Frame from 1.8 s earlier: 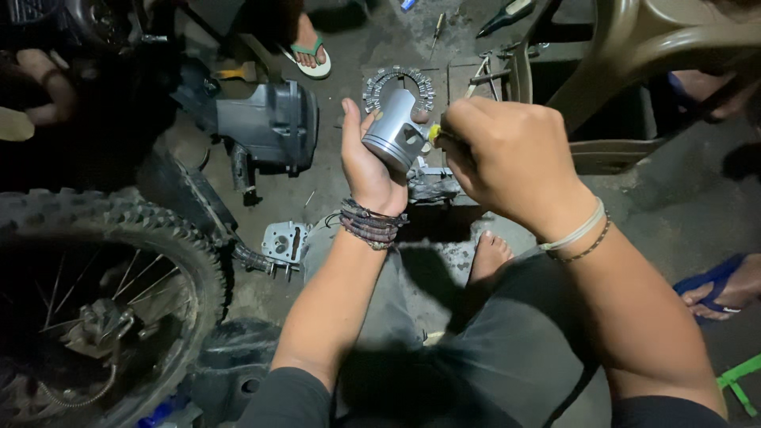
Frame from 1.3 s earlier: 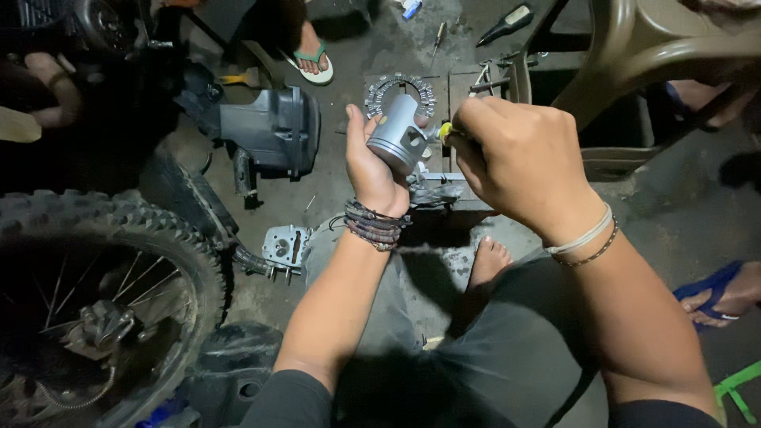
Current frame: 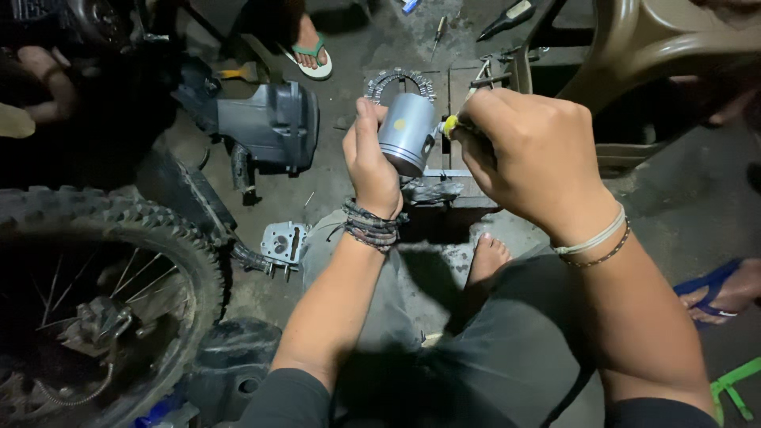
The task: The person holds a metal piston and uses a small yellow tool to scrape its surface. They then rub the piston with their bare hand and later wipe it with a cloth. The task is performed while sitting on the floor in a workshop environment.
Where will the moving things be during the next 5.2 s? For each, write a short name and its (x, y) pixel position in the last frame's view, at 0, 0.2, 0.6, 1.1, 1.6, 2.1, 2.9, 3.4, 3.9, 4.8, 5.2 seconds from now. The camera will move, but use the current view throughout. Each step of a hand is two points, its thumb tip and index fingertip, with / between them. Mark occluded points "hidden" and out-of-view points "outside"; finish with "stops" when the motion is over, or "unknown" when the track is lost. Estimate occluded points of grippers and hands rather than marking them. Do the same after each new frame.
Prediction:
silver metal piston: (408, 133) (408, 133) (394, 128) (396, 127) (402, 129) (393, 128) (390, 129) (393, 128) stops
small tube-like tool with yellow tip: (455, 125) (448, 128) (432, 146) (435, 147) (432, 154) (434, 152) (426, 153) (420, 153) (429, 150) (437, 147) (427, 153)
left hand: (361, 106)/(393, 128) (363, 105)/(390, 124) (348, 100)/(398, 98) (345, 106)/(382, 119) (357, 106)/(382, 131) (342, 102)/(376, 119) (339, 105)/(389, 98) (340, 107)/(388, 110) (342, 107)/(378, 118) stops
right hand: (465, 130)/(478, 125) (456, 133)/(476, 133) (438, 147)/(461, 147) (443, 147)/(462, 151) (450, 150)/(470, 165) (452, 146)/(470, 160) (448, 145)/(464, 161) (445, 148)/(455, 163) (439, 149)/(460, 154) (448, 143)/(470, 153) (440, 150)/(461, 159)

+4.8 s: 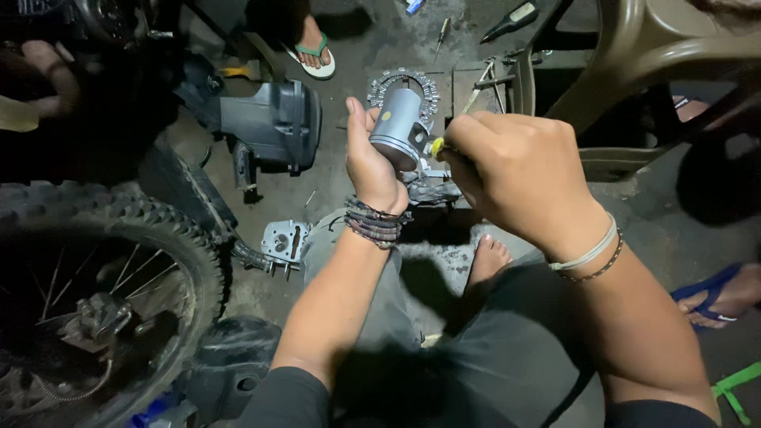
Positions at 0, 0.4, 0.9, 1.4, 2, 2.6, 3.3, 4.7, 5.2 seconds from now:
silver metal piston: (401, 128) (402, 130) (403, 131) (401, 129) (394, 127) (367, 125) (370, 125) (368, 124) (359, 126)
small tube-like tool with yellow tip: (442, 147) (432, 154) (438, 151) (430, 153) (436, 152) (486, 135) (471, 151) (479, 156) (479, 156)
left hand: (349, 104)/(384, 116) (352, 105)/(388, 117) (352, 104)/(391, 126) (350, 105)/(387, 117) (344, 105)/(397, 100) (310, 108)/(359, 88) (312, 107)/(364, 91) (316, 111)/(386, 89) (307, 111)/(376, 86)
right hand: (453, 144)/(475, 154) (445, 150)/(466, 160) (449, 151)/(473, 159) (447, 148)/(464, 159) (448, 153)/(466, 154) (483, 141)/(480, 125) (486, 141)/(485, 147) (378, 217)/(352, 147) (380, 213)/(356, 143)

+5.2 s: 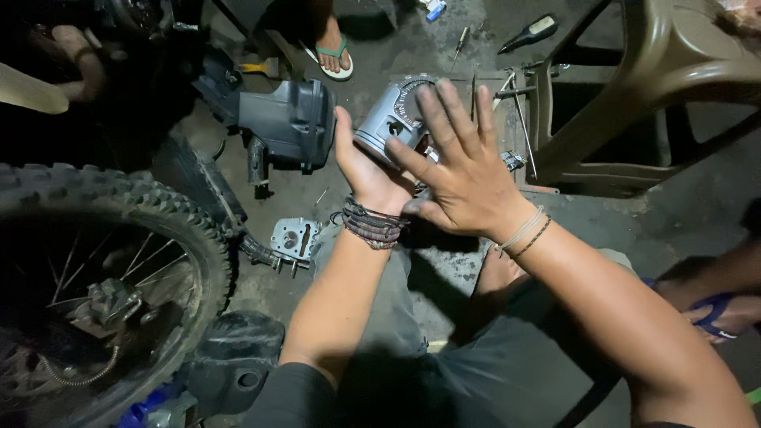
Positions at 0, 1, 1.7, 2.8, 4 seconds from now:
silver metal piston: (388, 127) (388, 127) (390, 127) (393, 129) (403, 130)
left hand: (338, 109)/(407, 89) (340, 109)/(412, 96) (346, 108)/(419, 89) (344, 109)/(417, 93) (349, 108)/(412, 108)
right hand: (406, 214)/(388, 143) (399, 230)/(375, 160) (396, 220)/(377, 158) (416, 216)/(391, 146) (421, 210)/(387, 150)

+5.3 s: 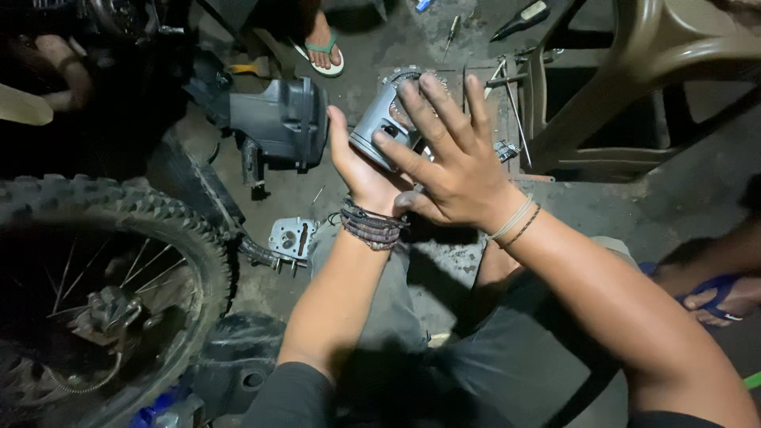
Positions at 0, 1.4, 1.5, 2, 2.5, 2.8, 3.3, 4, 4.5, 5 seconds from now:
left hand: (331, 108)/(395, 96) (341, 105)/(410, 84) (338, 104)/(407, 80) (335, 103)/(406, 86) (333, 104)/(401, 88) (335, 102)/(392, 108) (334, 104)/(391, 102) (332, 105)/(389, 108) (330, 103)/(374, 110) (338, 107)/(398, 100)
right hand: (401, 209)/(373, 136) (405, 201)/(377, 137) (404, 203)/(375, 139) (396, 209)/(370, 151) (388, 212)/(368, 152) (437, 169)/(425, 88) (413, 192)/(391, 115) (412, 188)/(388, 124) (412, 202)/(386, 134) (413, 188)/(385, 124)

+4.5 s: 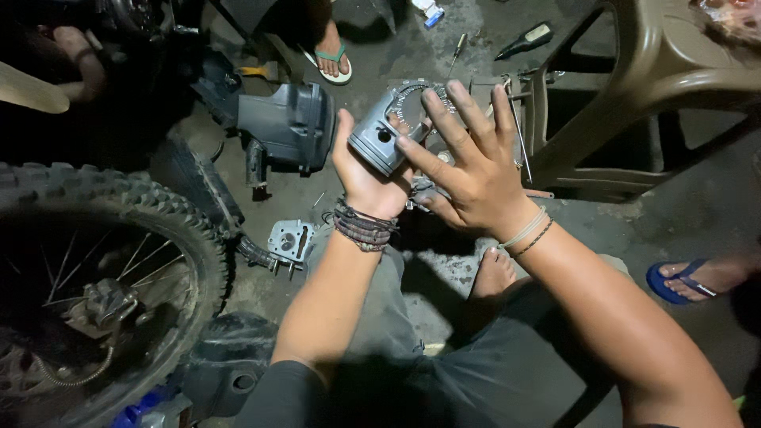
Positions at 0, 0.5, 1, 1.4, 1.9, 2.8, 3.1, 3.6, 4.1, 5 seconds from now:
silver metal piston: (383, 136) (395, 142) (397, 144) (391, 139) (388, 136) (404, 144) (399, 144) (394, 141) (385, 135) (392, 145)
left hand: (343, 109)/(385, 117) (351, 113)/(408, 109) (353, 112)/(411, 111) (345, 109)/(401, 111) (344, 107)/(395, 111) (365, 105)/(417, 120) (361, 107)/(412, 120) (353, 113)/(401, 124) (346, 110)/(389, 122) (352, 106)/(404, 118)
right hand: (421, 206)/(398, 140) (422, 193)/(398, 131) (425, 197)/(401, 131) (420, 201)/(398, 133) (420, 199)/(399, 133) (414, 191)/(402, 127) (413, 195)/(399, 130) (413, 195)/(399, 131) (415, 203)/(396, 142) (406, 193)/(387, 130)

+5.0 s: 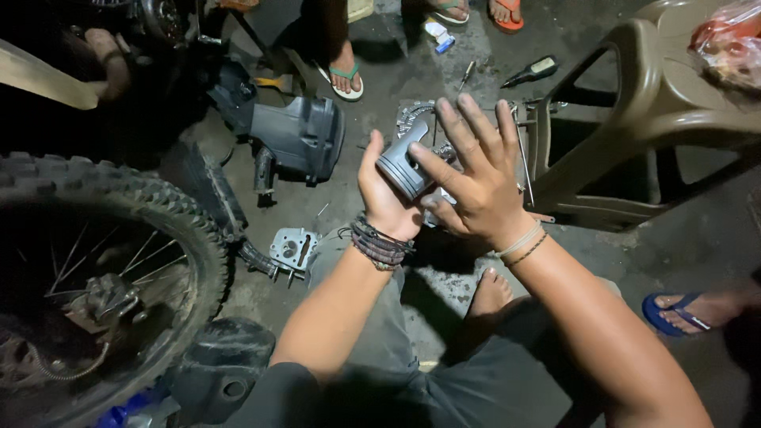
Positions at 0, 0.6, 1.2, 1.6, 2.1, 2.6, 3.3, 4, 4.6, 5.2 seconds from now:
silver metal piston: (408, 163) (389, 155) (416, 169) (405, 162) (410, 166) (403, 165) (408, 169) (383, 184) (348, 187) (352, 186)
left hand: (372, 124)/(420, 138) (346, 125)/(392, 137) (374, 127)/(428, 147) (363, 121)/(410, 144) (372, 127)/(420, 145) (363, 131)/(410, 147) (371, 134)/(420, 152) (341, 149)/(396, 149) (307, 157)/(357, 158) (310, 152)/(357, 156)
right hand: (420, 208)/(405, 149) (419, 223)/(402, 167) (431, 215)/(415, 153) (429, 221)/(412, 159) (430, 219)/(415, 158) (425, 224)/(410, 163) (427, 220)/(416, 161) (407, 243)/(386, 177) (377, 253)/(352, 187) (373, 238)/(344, 173)

